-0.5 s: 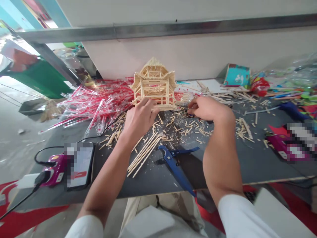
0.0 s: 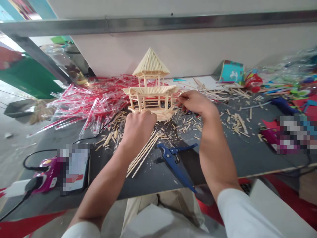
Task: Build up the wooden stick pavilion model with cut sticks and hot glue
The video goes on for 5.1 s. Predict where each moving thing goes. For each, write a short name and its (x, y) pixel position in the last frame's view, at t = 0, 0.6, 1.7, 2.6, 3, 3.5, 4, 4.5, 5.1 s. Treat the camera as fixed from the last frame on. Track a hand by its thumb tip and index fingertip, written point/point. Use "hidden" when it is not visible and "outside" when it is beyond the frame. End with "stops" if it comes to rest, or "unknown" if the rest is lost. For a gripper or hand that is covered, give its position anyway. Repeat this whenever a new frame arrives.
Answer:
wooden stick pavilion model: (152, 91) (153, 89) (158, 87) (157, 87) (158, 86) (157, 86) stops
right hand: (178, 100)/(178, 105) (170, 93)/(172, 98) (168, 96)/(171, 99) unknown

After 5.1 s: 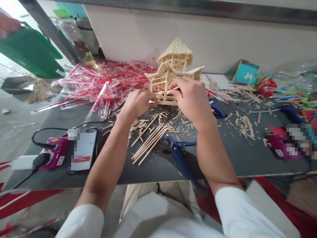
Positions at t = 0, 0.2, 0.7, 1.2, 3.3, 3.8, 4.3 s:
thin wooden stick: (164, 92) (163, 92) (165, 89) (166, 90) (167, 88) (170, 123) (167, 124)
left hand: (154, 103)/(154, 102) (155, 103)/(155, 102) (164, 91)/(165, 90) (167, 91)/(165, 92) (165, 92)/(163, 95) (163, 127)/(167, 124) (160, 129)/(163, 126)
right hand: (173, 90)/(168, 91) (173, 89)/(168, 88) (173, 88)/(166, 87) (174, 89)/(166, 87) (179, 87)/(174, 92) (172, 126)/(167, 126) (169, 126)/(164, 126)

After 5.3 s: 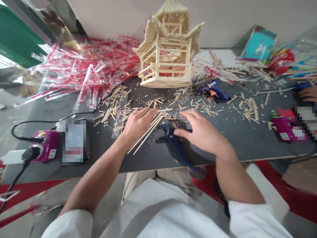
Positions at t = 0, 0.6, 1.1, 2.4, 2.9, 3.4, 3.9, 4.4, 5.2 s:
blue-handled cutter: (174, 138) (177, 134) (171, 127) (161, 123) (160, 121) (161, 120) (167, 124) (165, 120) (163, 124)
left hand: (152, 115)/(158, 112) (154, 115)/(159, 113) (152, 115)/(157, 111) (154, 116)/(156, 115) (151, 115)/(156, 115) (151, 116)/(155, 114) (158, 118)/(160, 117) (154, 115)/(157, 113) (153, 114)/(156, 112)
right hand: (174, 130)/(177, 112) (180, 143)/(183, 128) (177, 131)/(173, 137) (167, 131)/(162, 125) (165, 127)/(166, 139) (165, 126)/(166, 139) (169, 130)/(173, 141) (167, 127)/(170, 137) (167, 120)/(166, 138)

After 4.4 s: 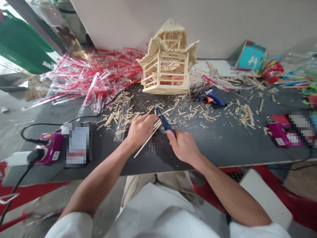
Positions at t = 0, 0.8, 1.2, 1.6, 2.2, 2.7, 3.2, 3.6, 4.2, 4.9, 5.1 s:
blue-handled cutter: (166, 124) (164, 127) (164, 125) (168, 124) (175, 134) (175, 139) stops
left hand: (155, 119)/(158, 118) (154, 119)/(157, 117) (154, 117)/(156, 116) (154, 117)/(155, 117) (150, 114)/(148, 121) (154, 115)/(157, 114) (154, 115)/(157, 114) (154, 115)/(155, 115) (156, 115)/(155, 115) stops
right hand: (167, 131)/(170, 141) (168, 125)/(167, 142) (166, 122)/(166, 141) (173, 126)/(175, 143) (169, 137)/(179, 126) (194, 106)/(193, 107) (160, 113)/(158, 115) (156, 114)/(156, 112) (158, 113)/(158, 113) stops

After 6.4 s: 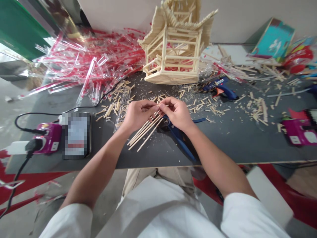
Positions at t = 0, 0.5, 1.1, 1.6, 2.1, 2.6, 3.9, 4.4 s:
blue-handled cutter: (179, 134) (179, 134) (180, 125) (172, 122) (165, 119) (164, 116) (162, 111) (162, 110)
left hand: (160, 108)/(159, 108) (158, 106)/(157, 107) (156, 104)/(156, 106) (156, 104)/(157, 105) (156, 106)/(157, 105) (156, 105)/(157, 105) (154, 103)/(156, 103) (154, 103)/(155, 103)
right hand: (159, 105)/(160, 106) (173, 107)/(173, 101) (184, 133)/(189, 125) (167, 127)/(172, 137) (160, 128)/(163, 128) (163, 120)/(164, 131) (162, 120)/(164, 129) (163, 118)/(164, 126)

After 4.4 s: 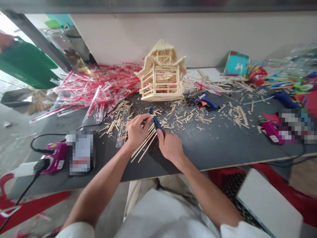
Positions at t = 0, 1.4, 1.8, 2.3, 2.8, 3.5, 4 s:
blue-handled cutter: (158, 124) (174, 137) stops
blue hot glue gun: (205, 100) (205, 100) (203, 100) (240, 66) (195, 55) (184, 63) (183, 63)
thin wooden stick: (153, 116) (149, 116) (138, 83) (122, 72) (129, 76) (132, 79) (133, 80)
left hand: (151, 118)/(152, 118) (152, 116)/(145, 123) (140, 80)/(135, 90) (122, 68)/(120, 78) (130, 76)/(129, 85) (132, 78)/(134, 84) (131, 78)/(134, 84)
right hand: (159, 130)/(162, 137) (193, 113)/(200, 107) (200, 107)/(206, 106) (215, 85)/(240, 69) (189, 70)/(196, 53) (182, 75)/(184, 62) (182, 75)/(183, 60)

